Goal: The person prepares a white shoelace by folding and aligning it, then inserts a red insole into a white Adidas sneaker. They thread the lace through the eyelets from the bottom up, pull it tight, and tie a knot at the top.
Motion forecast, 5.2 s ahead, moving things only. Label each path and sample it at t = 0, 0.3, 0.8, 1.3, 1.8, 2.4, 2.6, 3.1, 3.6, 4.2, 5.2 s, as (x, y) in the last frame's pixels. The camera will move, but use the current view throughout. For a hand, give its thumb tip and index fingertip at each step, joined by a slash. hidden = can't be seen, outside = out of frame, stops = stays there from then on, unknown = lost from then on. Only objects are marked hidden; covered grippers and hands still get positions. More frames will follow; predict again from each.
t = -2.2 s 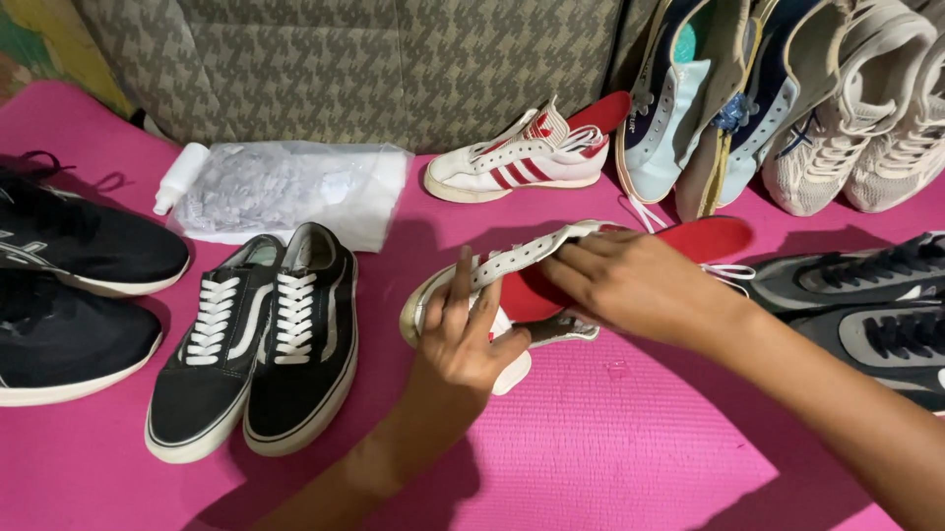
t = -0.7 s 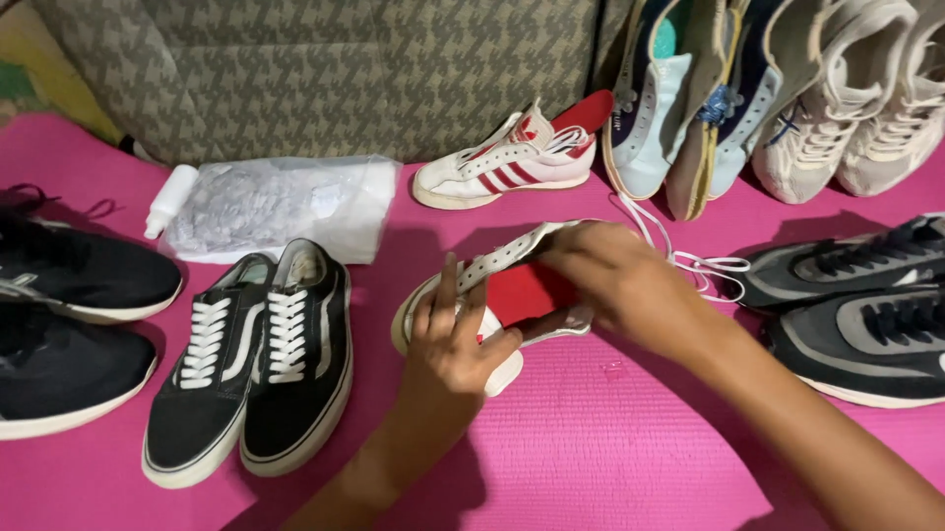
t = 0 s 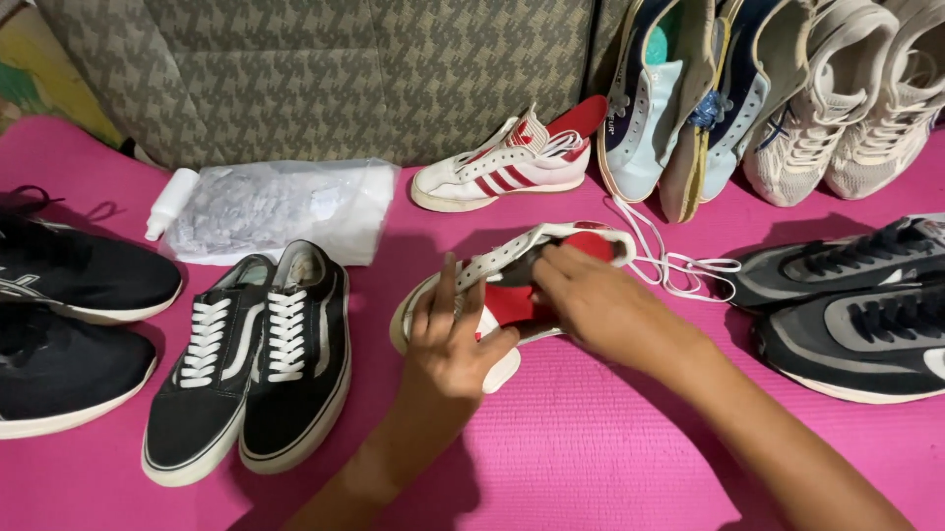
white Adidas sneaker with red stripes: (505, 285) (509, 283) (508, 286) (503, 276) (538, 320) (536, 320) (540, 316) (539, 313) (536, 308) (527, 299) (522, 297)
red insole: (529, 292) (522, 297) (527, 284) (540, 257) (540, 257) hidden hidden hidden hidden hidden hidden
white shoelace: (672, 264) (672, 264) (672, 264) (672, 264) (672, 264) (672, 264) (672, 264) (672, 264) (672, 264) (639, 231) (626, 219)
left hand: (515, 319)/(491, 288) (506, 330)/(516, 322) (514, 327)/(512, 324) (486, 327)/(506, 314) (519, 335)/(515, 292) (544, 254)/(525, 203) (541, 242)/(518, 205) (511, 220)/(512, 202) (503, 217)/(498, 208) (490, 207)/(487, 199) (494, 253)/(515, 244)
right hand: (549, 294)/(548, 289) (529, 298)/(538, 296) (564, 322)/(538, 262) (503, 339)/(498, 302) (589, 293)/(572, 297) (572, 276)/(559, 263) (557, 264)/(554, 256) (546, 245)/(546, 229) (573, 185)/(545, 192) (599, 249)/(594, 242) (550, 301)/(534, 298)

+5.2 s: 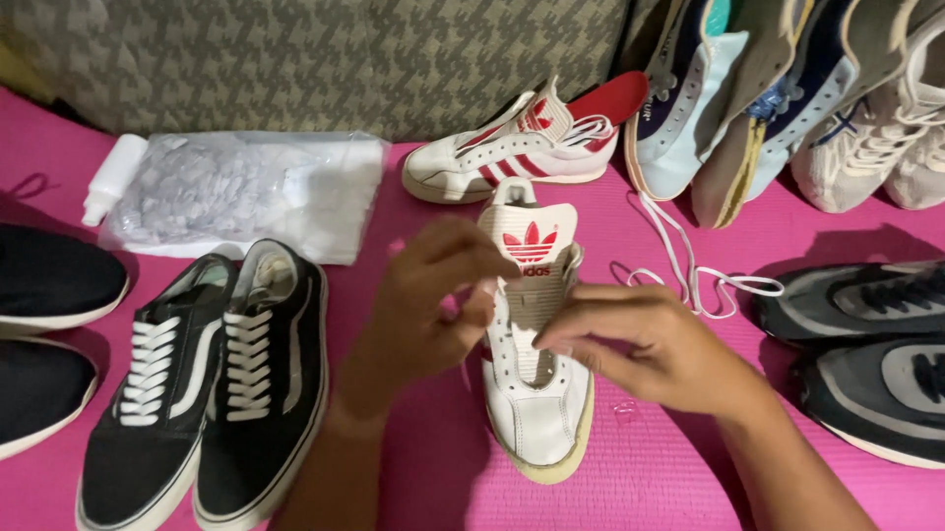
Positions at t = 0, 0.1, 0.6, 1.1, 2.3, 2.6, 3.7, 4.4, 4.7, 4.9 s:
white shoelace: (687, 280) (675, 290) (654, 300) (647, 298) (653, 300) (650, 300) (662, 294) (665, 295) stops
left hand: (496, 293)/(524, 282) (483, 324)/(512, 321) (479, 334)/(501, 328) (481, 330)/(503, 325) (481, 331)/(502, 325) (492, 323)/(502, 320) (508, 404)/(502, 342) (494, 395)/(498, 341) (519, 369)/(515, 302) (484, 250)/(477, 205)
right hand: (564, 352)/(544, 350) (558, 373)/(534, 371) (535, 422)/(535, 402) (521, 423)/(525, 422) (512, 419)/(500, 411) (497, 420)/(501, 405) (527, 378)/(518, 362) (538, 390)/(532, 396) (532, 376)/(531, 376) (526, 379)/(530, 376)

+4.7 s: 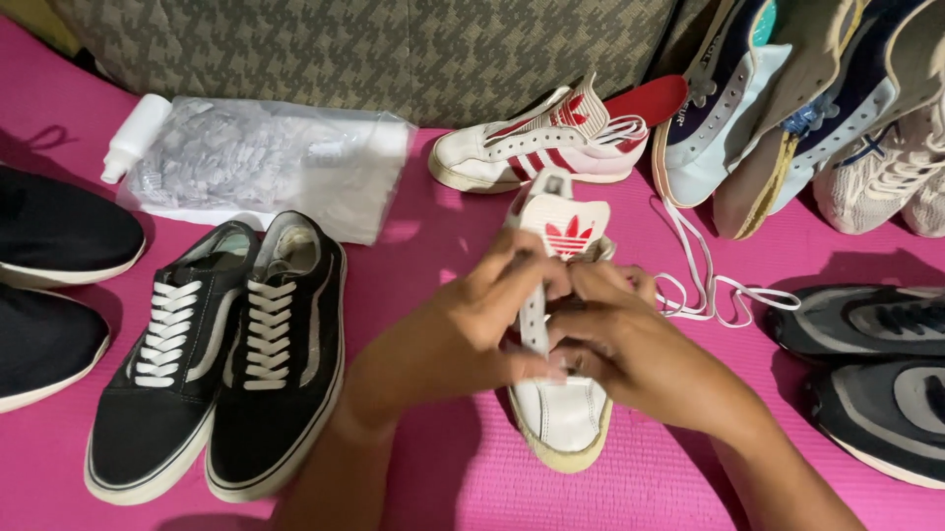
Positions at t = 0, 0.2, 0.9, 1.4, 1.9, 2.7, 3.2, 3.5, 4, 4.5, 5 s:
white Adidas sneaker with red stripes: (552, 332) (549, 329) (557, 324) (555, 316) (558, 320) (559, 338) (563, 350) stops
white shoelace: (706, 295) (709, 298) (634, 325) (608, 333) (619, 330) (602, 365) (602, 365) (717, 340) (706, 340) (736, 347) (728, 351)
left hand: (556, 354)/(556, 287) (527, 232)/(526, 185) (498, 210)/(531, 172) (491, 205)/(516, 191) (450, 197)/(453, 179) unknown
right hand: (560, 363)/(559, 364) (555, 366)/(558, 363) (554, 190)/(542, 176) (496, 178)/(481, 163) (548, 218)/(534, 176) (605, 277)/(592, 259) (595, 310)/(584, 288) (555, 391)/(558, 374) (611, 402)/(597, 403) (605, 398)/(601, 401) (596, 391)/(592, 410)

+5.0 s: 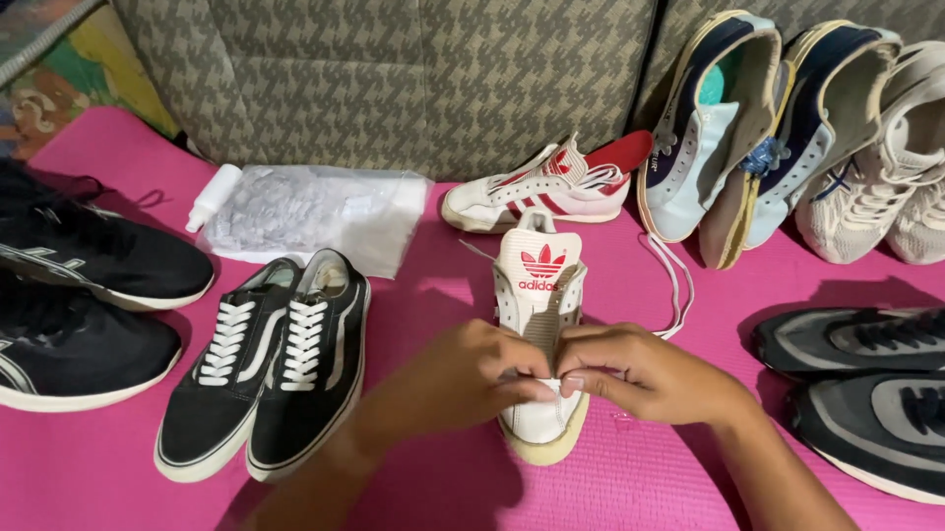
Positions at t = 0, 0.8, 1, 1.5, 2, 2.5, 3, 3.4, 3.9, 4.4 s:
white shoelace: (661, 329) (545, 364) (556, 363) (545, 361) (544, 351) (409, 354) (487, 327) (549, 347) (425, 342) (416, 339)
left hand: (541, 391)/(531, 390) (484, 362)/(493, 342) (529, 380)/(527, 372) (492, 360)/(494, 367) (510, 356)/(494, 356) (560, 367)/(543, 371) (411, 330)/(417, 314) (513, 353)/(520, 333) (547, 352)/(548, 353) (547, 359)/(550, 356)
right hand: (572, 375)/(571, 394) (580, 360)/(582, 378) (579, 359)/(587, 378) (576, 358)/(585, 373) (579, 351)/(588, 368) (581, 356)/(581, 370) (635, 355)/(634, 367) (617, 361)/(614, 378) (636, 336)/(597, 323) (582, 362)/(571, 348)

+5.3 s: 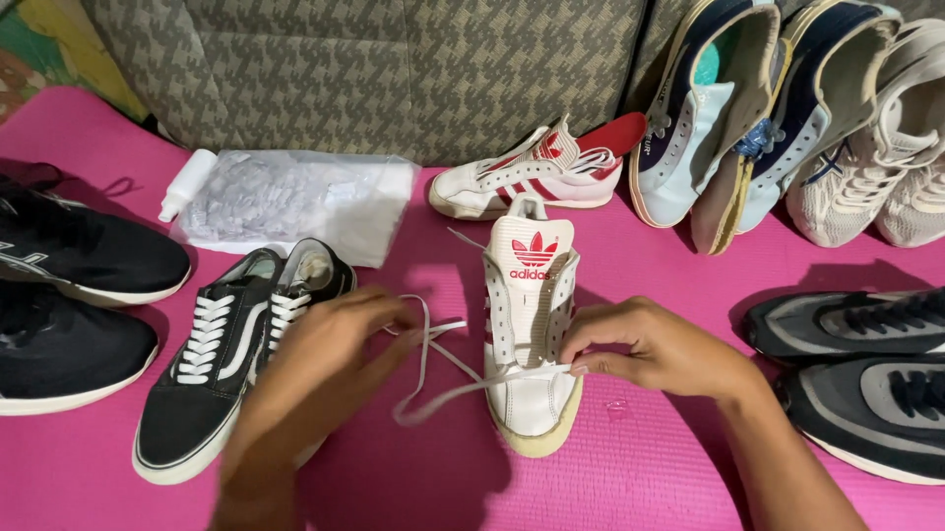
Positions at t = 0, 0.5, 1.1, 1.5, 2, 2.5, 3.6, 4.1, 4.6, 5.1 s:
white shoelace: (450, 366) (405, 329) (398, 329) (402, 333) (401, 332) (409, 330) (434, 345) (387, 339) (459, 341) (462, 334)
left hand: (418, 348)/(416, 336) (519, 359)/(526, 362) (524, 357)/(539, 352) (536, 358)/(536, 354) (555, 354)/(525, 358) (566, 342)/(546, 359) (601, 474)/(594, 479) (546, 317)/(536, 301) (475, 224)/(485, 216) (485, 212)/(490, 194)
right hand: (589, 375)/(562, 368) (573, 367)/(556, 363) (579, 368)/(553, 378) (594, 368)/(560, 378) (571, 353)/(576, 339) (570, 351)/(580, 342) (569, 255)/(572, 250) (621, 240)/(623, 220) (591, 242)/(573, 236) (598, 228)/(594, 211)

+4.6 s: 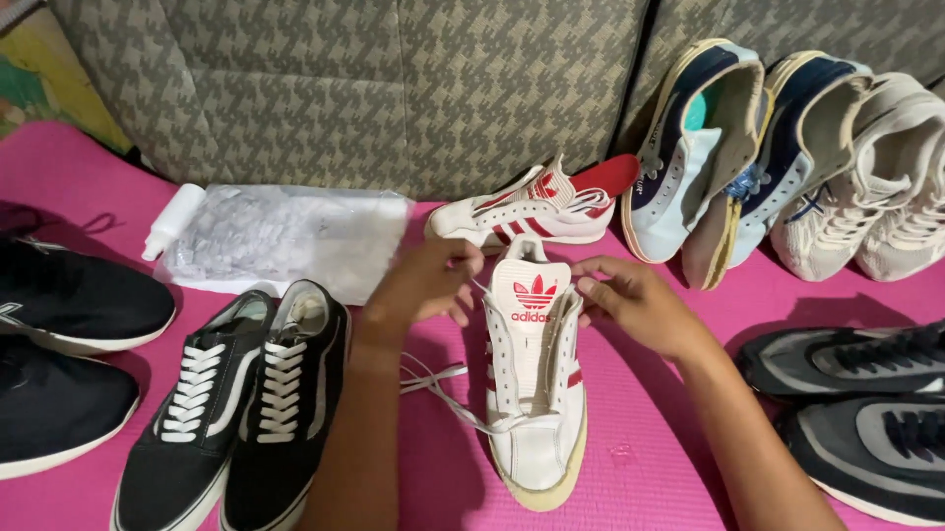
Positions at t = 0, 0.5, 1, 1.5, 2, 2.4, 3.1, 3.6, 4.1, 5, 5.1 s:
white shoelace: (458, 394) (463, 390) (495, 393) (549, 330) (548, 328) (552, 326) (543, 348) (541, 350) (509, 399) (571, 319) (572, 316)
left hand: (470, 269)/(479, 258) (481, 259)/(486, 240) (560, 257)/(559, 234) (580, 270)/(584, 250) (581, 268)/(584, 246) (580, 265)/(592, 239) (585, 287)/(599, 276) (589, 280)/(594, 282) (515, 273)/(492, 266) (574, 368)/(540, 269) (582, 373)/(533, 291)
right hand: (586, 286)/(567, 279) (593, 272)/(589, 256) (589, 280)/(592, 264) (585, 277)/(589, 266) (586, 277)/(596, 266) (592, 277)/(603, 261) (597, 271)/(601, 265) (590, 269)/(589, 266) (584, 299)/(585, 304) (637, 260)/(635, 263) (634, 260)/(636, 263)

